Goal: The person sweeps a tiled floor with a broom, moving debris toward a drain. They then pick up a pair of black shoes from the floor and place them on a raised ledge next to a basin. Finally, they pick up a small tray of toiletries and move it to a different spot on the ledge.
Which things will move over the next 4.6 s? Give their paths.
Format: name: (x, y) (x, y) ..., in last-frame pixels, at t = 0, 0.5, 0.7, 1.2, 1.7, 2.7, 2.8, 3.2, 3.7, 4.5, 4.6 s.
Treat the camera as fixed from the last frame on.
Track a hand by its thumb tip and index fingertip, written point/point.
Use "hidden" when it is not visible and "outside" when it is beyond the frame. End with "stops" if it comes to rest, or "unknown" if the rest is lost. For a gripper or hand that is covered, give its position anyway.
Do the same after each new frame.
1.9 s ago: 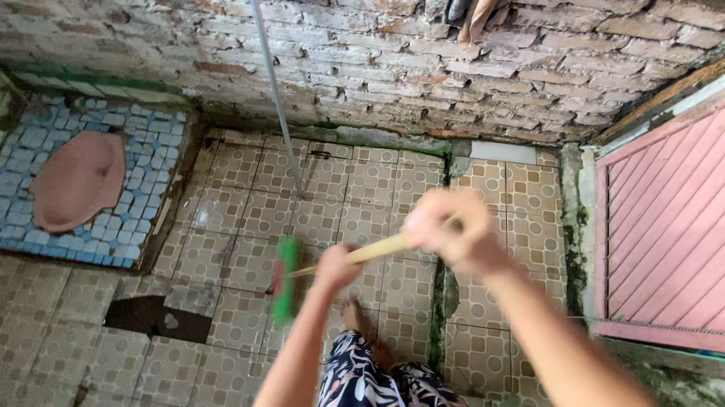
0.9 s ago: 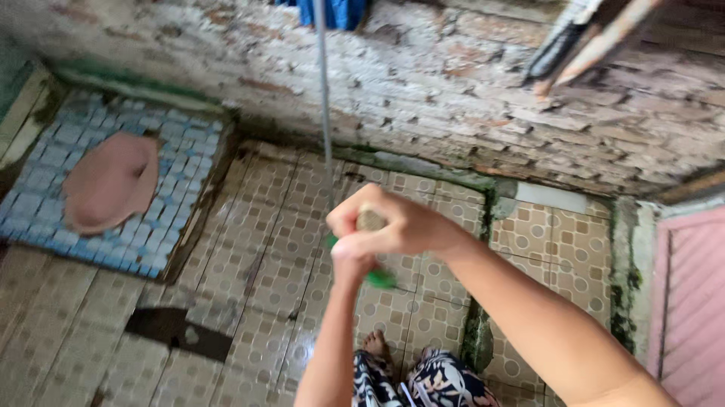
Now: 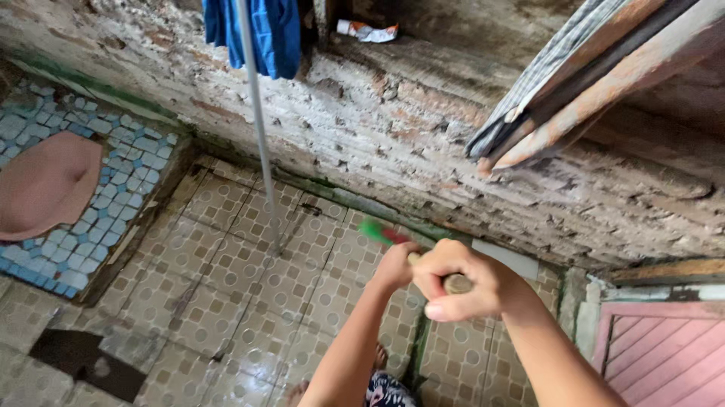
green broom with wooden handle: (415, 259) (380, 239) (379, 254) (332, 300) (236, 344) (225, 386) (218, 383) (160, 358) (146, 346) (93, 220) (70, 220)
left hand: (422, 261)/(419, 258) (379, 230)/(381, 223) (373, 249)/(368, 243) (361, 273)/(354, 270) (264, 325)/(256, 324) (274, 347)/(274, 350) (261, 357)/(255, 354) (200, 329)/(195, 342) (180, 331)/(178, 342) (155, 230)/(161, 228) (137, 239)/(140, 237)
right hand: (436, 313)/(457, 297) (391, 261)/(409, 248) (397, 252)/(413, 253) (280, 366)/(318, 345) (253, 308)/(282, 334) outside outside (108, 374)/(133, 375) (83, 357)/(116, 343) outside outside

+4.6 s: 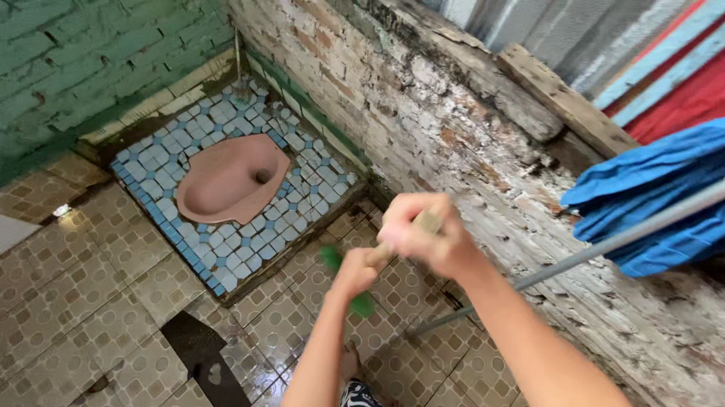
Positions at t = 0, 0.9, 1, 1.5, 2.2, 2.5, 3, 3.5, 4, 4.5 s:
green broom with wooden handle: (381, 254) (380, 177) (401, 163) (375, 208) (345, 256) (322, 249) (279, 290) (266, 376) (266, 402) (200, 356)
left hand: (381, 266)/(380, 261) (385, 201)/(383, 202) (412, 184)/(403, 191) (373, 230)/(368, 230) (341, 263)/(334, 265) (320, 250)/(313, 263) (277, 272)/(278, 287) (290, 353)/(292, 367) (280, 364)/(287, 368) (235, 341)/(245, 344)
right hand: (399, 239)/(397, 240) (421, 67)/(426, 90) (440, 46)/(448, 68) (405, 141)/(418, 149) (375, 222)/(392, 219) (345, 210)/(353, 219) (273, 282)/(298, 275) (160, 258)/(167, 269) (174, 404)/(203, 377) (39, 306)/(46, 302)

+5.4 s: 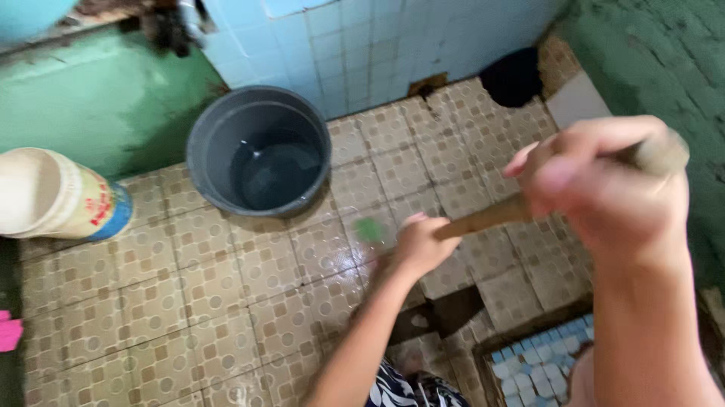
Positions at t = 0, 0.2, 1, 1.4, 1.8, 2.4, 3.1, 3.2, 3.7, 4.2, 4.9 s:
green broom with wooden handle: (455, 228) (327, 232) (432, 129) (336, 122) (299, 147) (296, 172) (272, 177) (242, 149) (207, 3) (329, 53) (339, 50)
dark gray water bucket: (259, 153) (259, 153) (259, 153) (259, 153) (277, 159) (278, 183) (258, 258) (234, 242) stops
left hand: (457, 233)/(451, 232) (333, 243)/(335, 242) (451, 161)/(445, 149) (316, 192)/(316, 202) (284, 230)/(294, 243) (252, 241)/(258, 251) (207, 297)/(186, 316) (207, 257)/(196, 264) (241, 44)/(244, 48) (338, 73)/(334, 85) (338, 86)/(334, 95)
right hand: (534, 183)/(537, 192) (399, 192)/(393, 205) (412, 68)/(414, 80) (324, 127)/(331, 128) (288, 151)/(297, 152) (286, 177)/(295, 176) (264, 182)/(267, 179) (233, 159)/(248, 159) outside outside/(360, 3) outside

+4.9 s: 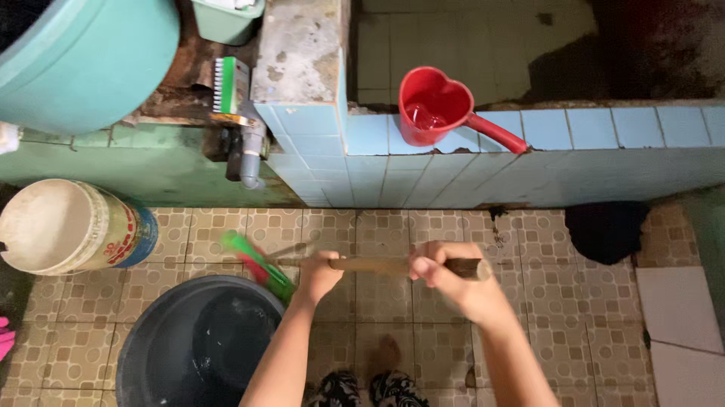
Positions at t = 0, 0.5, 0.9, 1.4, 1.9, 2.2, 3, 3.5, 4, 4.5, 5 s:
green broom with wooden handle: (357, 265) (518, 303) (474, 313) (477, 376) outside outside (608, 401) (595, 380) outside (676, 345) (667, 325)
left hand: (355, 260)/(348, 265) (499, 306)/(487, 309) (454, 303)/(450, 301) (450, 363)/(446, 347) (458, 398)/(474, 402) outside (559, 389)/(570, 393) (537, 352)/(547, 360) outside (627, 364)/(661, 355) (582, 246)/(571, 239)
right hand: (429, 262)/(431, 269) (642, 324)/(638, 367) outside outside outside outside outside outside outside (694, 308)/(691, 313) (656, 253)/(654, 261)

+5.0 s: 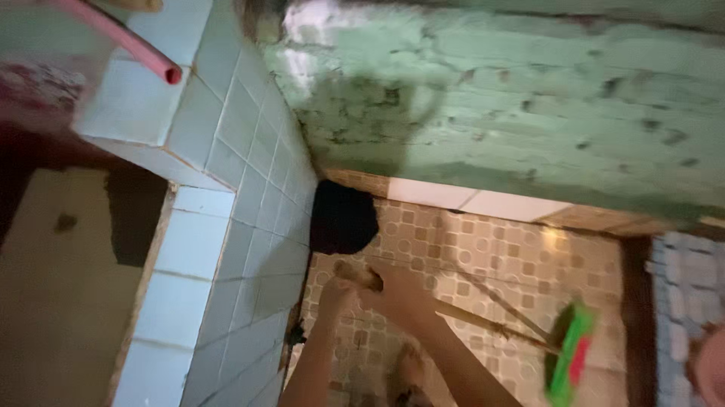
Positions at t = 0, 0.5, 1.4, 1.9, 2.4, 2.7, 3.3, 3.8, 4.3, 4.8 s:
green broom with wooden handle: (455, 312) (463, 240) (487, 247) (408, 331) outside outside outside outside outside outside
bundle of dark clothes: (343, 218) (343, 218) (345, 215) (298, 329) outside outside outside hidden hidden hidden
left hand: (357, 284)/(350, 282) (374, 230)/(362, 230) (343, 233)/(329, 225) (292, 355)/(260, 338) outside outside outside unknown
right hand: (363, 287)/(375, 283) (400, 199)/(408, 200) (414, 210)/(418, 213) (320, 279)/(353, 282) outside outside outside outside outside outside

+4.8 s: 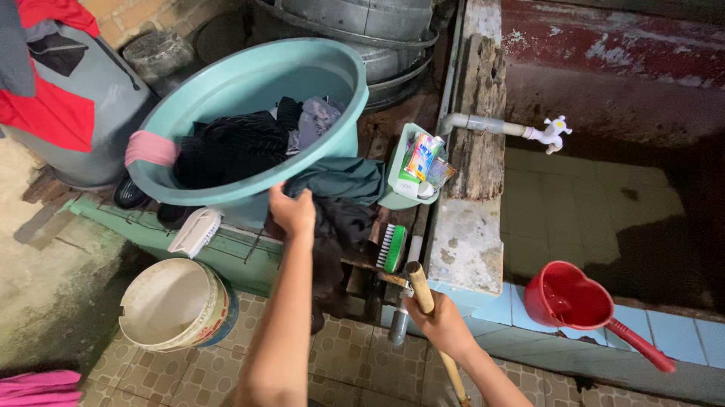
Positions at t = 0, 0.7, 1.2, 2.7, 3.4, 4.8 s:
green broom with wooden handle: (446, 360) (458, 347) (467, 352) outside outside outside
bundle of dark clothes: (334, 220) (368, 207) (382, 201) (462, 256) hidden hidden
left hand: (305, 191)/(284, 179) (364, 191)/(339, 193) (375, 220)/(343, 201) outside outside outside
right hand: (407, 303)/(417, 313) (419, 297)/(429, 307) (432, 296)/(444, 311) outside outside outside

